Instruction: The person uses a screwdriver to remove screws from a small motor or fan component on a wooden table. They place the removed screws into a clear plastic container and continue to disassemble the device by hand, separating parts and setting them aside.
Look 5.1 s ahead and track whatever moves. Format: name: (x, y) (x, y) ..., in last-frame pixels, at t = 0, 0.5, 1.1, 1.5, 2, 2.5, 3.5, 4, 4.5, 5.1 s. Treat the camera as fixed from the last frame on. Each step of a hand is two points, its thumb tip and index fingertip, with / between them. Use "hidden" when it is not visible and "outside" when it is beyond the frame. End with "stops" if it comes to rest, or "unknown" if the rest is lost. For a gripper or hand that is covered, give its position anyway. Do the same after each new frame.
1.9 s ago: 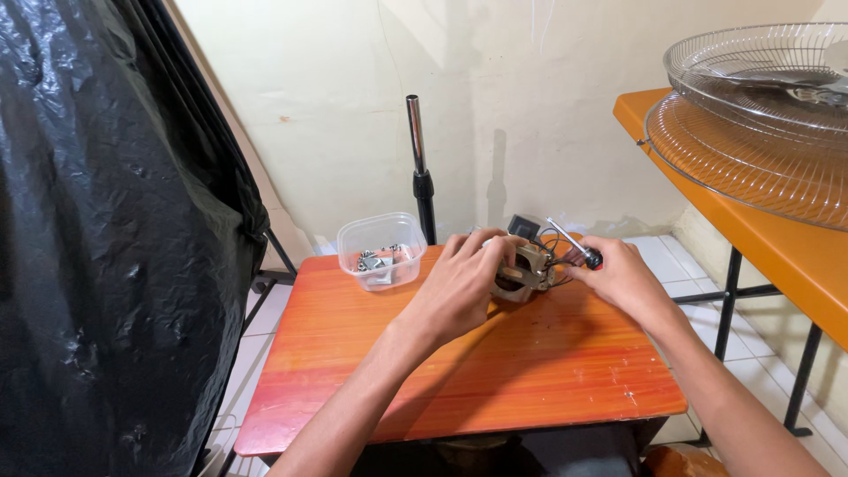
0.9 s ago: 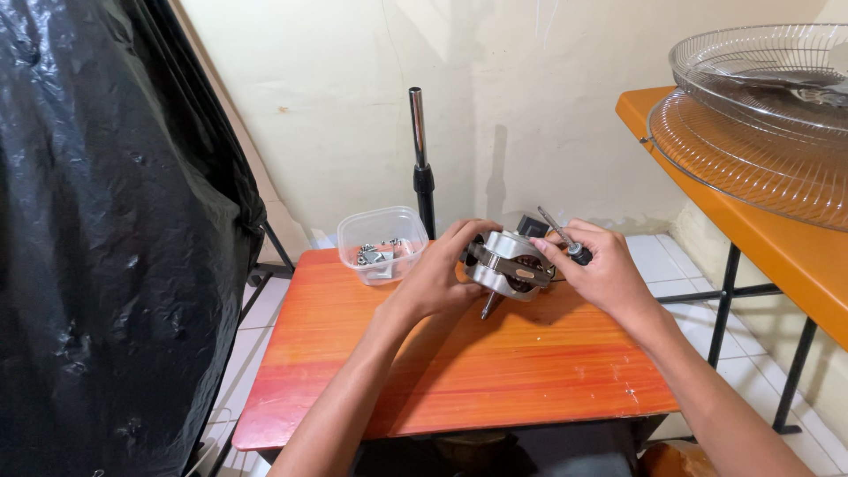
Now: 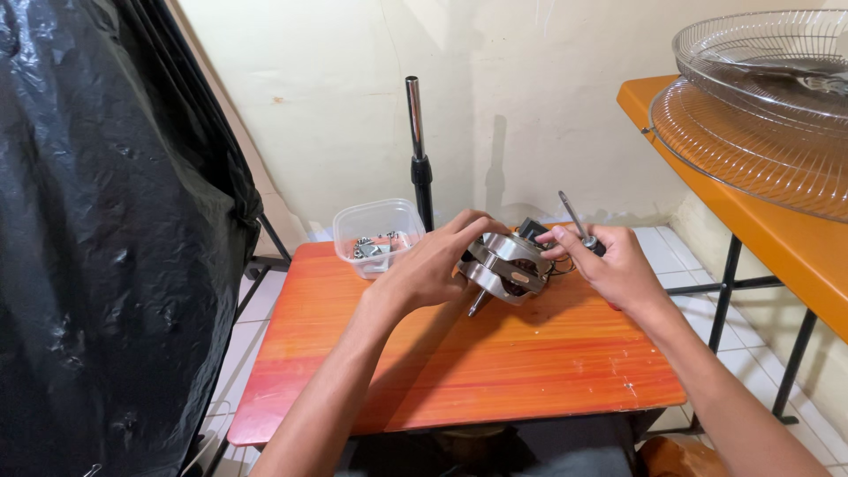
silver fan motor: (507, 265) (512, 262) (507, 258) (496, 248) (502, 254) (512, 261) (483, 271) stops
red and black screwdriver: (591, 242) (578, 263) (572, 258) (573, 257) (584, 254) (596, 231) (513, 218) (375, 227) (324, 237) (341, 247)
clear plastic container of small parts: (378, 237) (378, 237) (378, 237) (378, 237) (378, 237) (378, 237) (378, 237) (378, 237) (400, 238) (390, 242)
left hand: (474, 286)/(506, 231) (479, 285)/(501, 226) (519, 269)/(488, 214) (490, 251)/(461, 218) (509, 271)/(476, 219) (524, 295)/(505, 205) (498, 282)/(484, 203) (389, 233)/(393, 214) (363, 247)/(333, 241) (360, 243)/(344, 245)
right hand: (556, 233)/(544, 238) (556, 287)/(548, 255) (555, 271)/(541, 253) (538, 278)/(541, 247) (562, 269)/(551, 241) (593, 217)/(573, 219) (515, 191)/(503, 195) (399, 209)/(385, 200) (428, 270)/(401, 256) (408, 287)/(404, 258)

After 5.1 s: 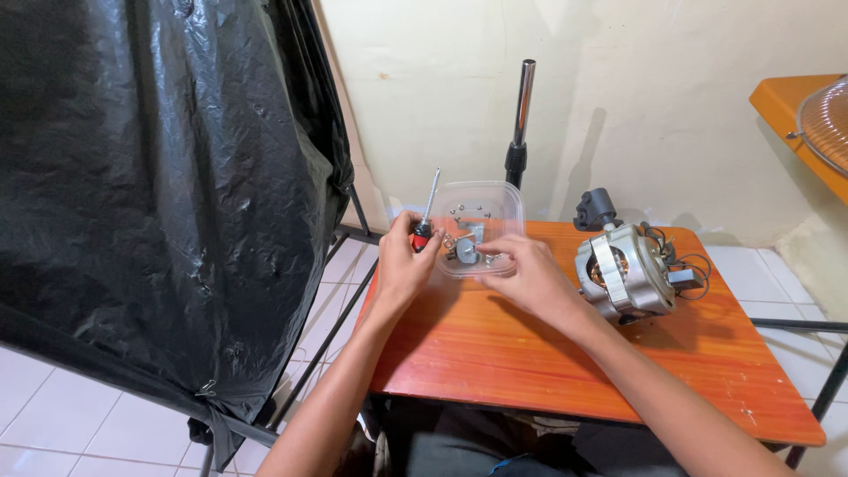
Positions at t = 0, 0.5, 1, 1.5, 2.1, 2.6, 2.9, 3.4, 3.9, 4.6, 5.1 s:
red and black screwdriver: (423, 229) (428, 233) (434, 239) (438, 241) (440, 243) (439, 242) (438, 242) (440, 241) (442, 243) (432, 235) (434, 233)
left hand: (442, 228)/(425, 228) (451, 234)/(429, 231) (456, 239)/(435, 225) (457, 245)/(441, 228) (458, 245)/(442, 230) (452, 245)/(440, 229) (453, 245)/(439, 230) (454, 244)/(439, 230) (452, 250)/(440, 230) (445, 237)/(431, 227) (448, 236)/(432, 228)
right hand: (485, 278)/(483, 248) (499, 250)/(472, 227) (494, 254)/(475, 237) (494, 249)/(493, 237) (496, 251)/(487, 236) (496, 250)/(490, 241) (496, 256)/(491, 242) (511, 252)/(494, 230) (491, 253)/(492, 243) (483, 259)/(486, 253) (477, 260)/(477, 250)

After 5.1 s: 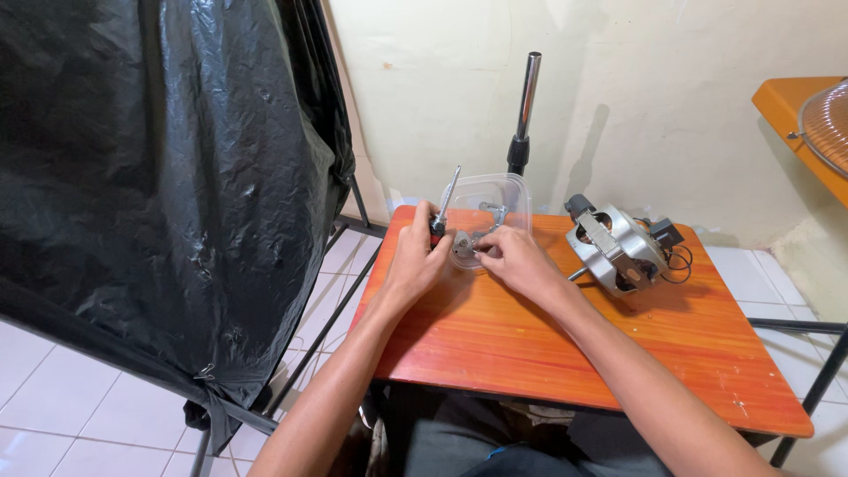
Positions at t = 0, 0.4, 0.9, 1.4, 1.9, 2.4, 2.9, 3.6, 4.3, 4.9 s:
red and black screwdriver: (437, 227) (436, 226) (434, 226) (411, 216) (414, 217) (430, 218) (431, 220) (430, 222) (447, 222) (548, 243)
long silver screw: hidden hidden hidden hidden hidden hidden hidden hidden (511, 234) (587, 244)
left hand: (451, 230)/(436, 222) (451, 229)/(435, 221) (448, 230)/(433, 221) (435, 218)/(425, 219) (439, 221)/(423, 224) (450, 226)/(434, 226) (449, 225)/(433, 226) (448, 220)/(434, 216) (470, 223)/(465, 211) (595, 248)/(588, 232)
right hand: (479, 256)/(479, 245) (481, 257)/(484, 249) (484, 255)/(483, 245) (494, 226)/(485, 214) (481, 241)/(475, 229) (492, 252)/(485, 236) (499, 251)/(489, 232) (495, 243)/(487, 228) (527, 242)/(525, 233) (605, 247)/(600, 234)

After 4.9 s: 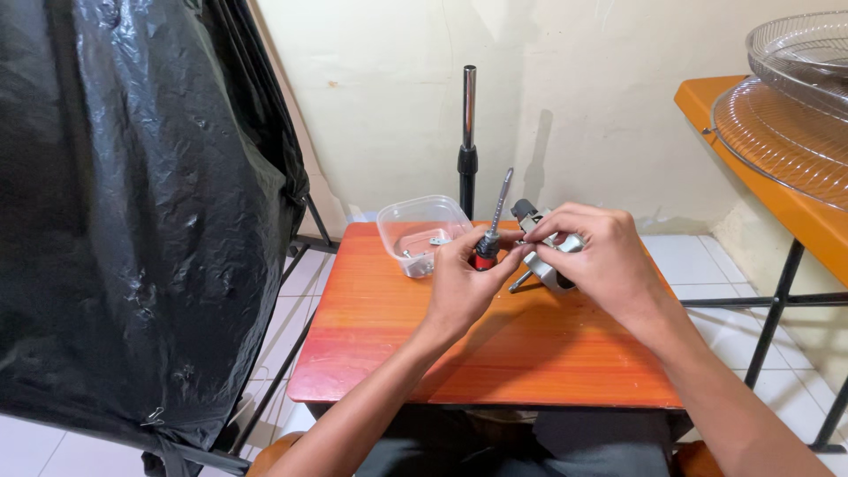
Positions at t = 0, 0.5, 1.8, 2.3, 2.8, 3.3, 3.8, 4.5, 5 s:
red and black screwdriver: (486, 245) (476, 255) (509, 271) stops
long silver screw: (522, 242) (512, 263) hidden hidden hidden hidden hidden hidden hidden
left hand: (529, 246)/(523, 231) (507, 271)/(501, 268) (541, 278)/(531, 268) (537, 274)/(529, 262) (534, 271)/(534, 256) (539, 272)/(533, 257) (541, 263)/(526, 252) (541, 265)/(531, 251) (542, 266)/(534, 255)
right hand: (539, 244)/(533, 232) (556, 237)/(547, 220) (571, 252)/(559, 233) (574, 253)/(560, 237) (571, 252)/(567, 240) stops

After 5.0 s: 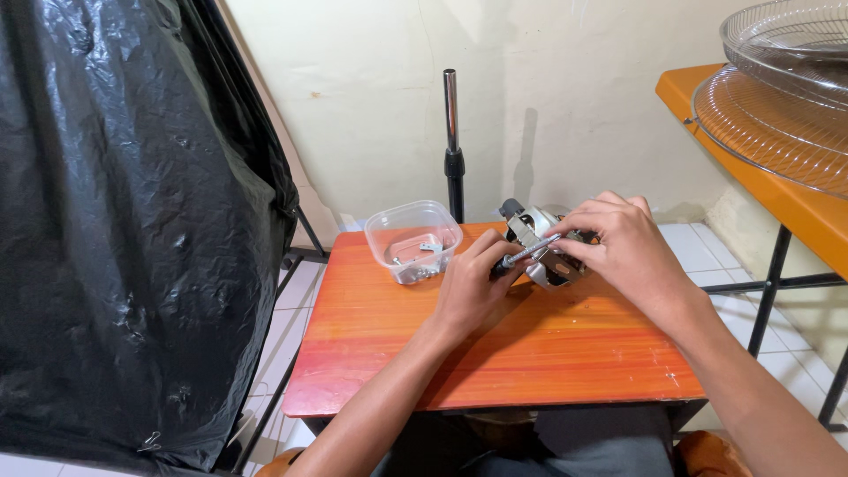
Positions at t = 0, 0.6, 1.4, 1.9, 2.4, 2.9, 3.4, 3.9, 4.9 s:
red and black screwdriver: (501, 266) (500, 268) (468, 286) stops
left hand: (530, 264)/(521, 253) (526, 265)/(519, 251) (473, 297)/(484, 267) (477, 297)/(487, 269) (473, 299)/(485, 273) (469, 299)/(483, 274) (473, 298)/(485, 276) (477, 294)/(469, 272) (464, 306)/(450, 274)
right hand: (559, 246)/(556, 238) (538, 277)/(555, 249) (535, 266)/(548, 241) (538, 265)/(546, 243) (526, 266)/(550, 242) (526, 261)/(549, 244) stops

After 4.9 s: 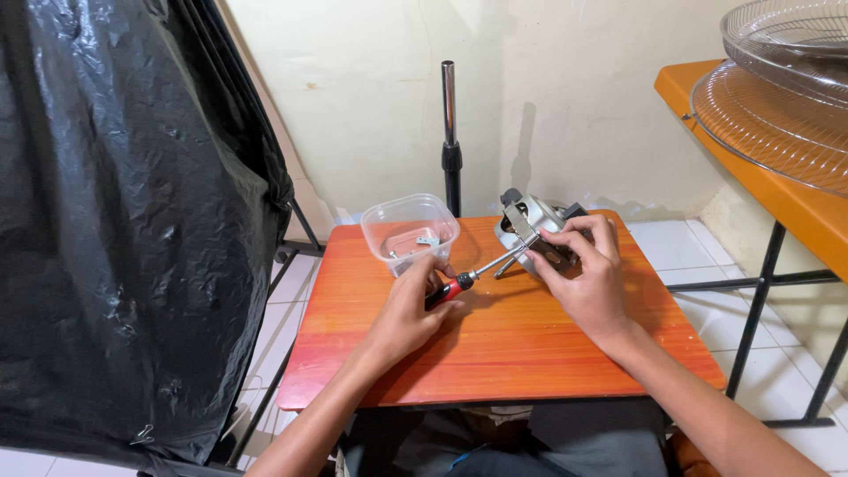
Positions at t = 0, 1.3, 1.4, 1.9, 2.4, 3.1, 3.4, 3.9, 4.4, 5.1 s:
left hand: (461, 303)/(447, 270) (471, 298)/(463, 272) (469, 298)/(465, 280) (463, 296)/(459, 279) (463, 295)/(458, 281) (463, 296)/(458, 278) (465, 294)/(455, 269) (460, 290)/(453, 277) (463, 303)/(452, 287) (469, 296)/(455, 278)

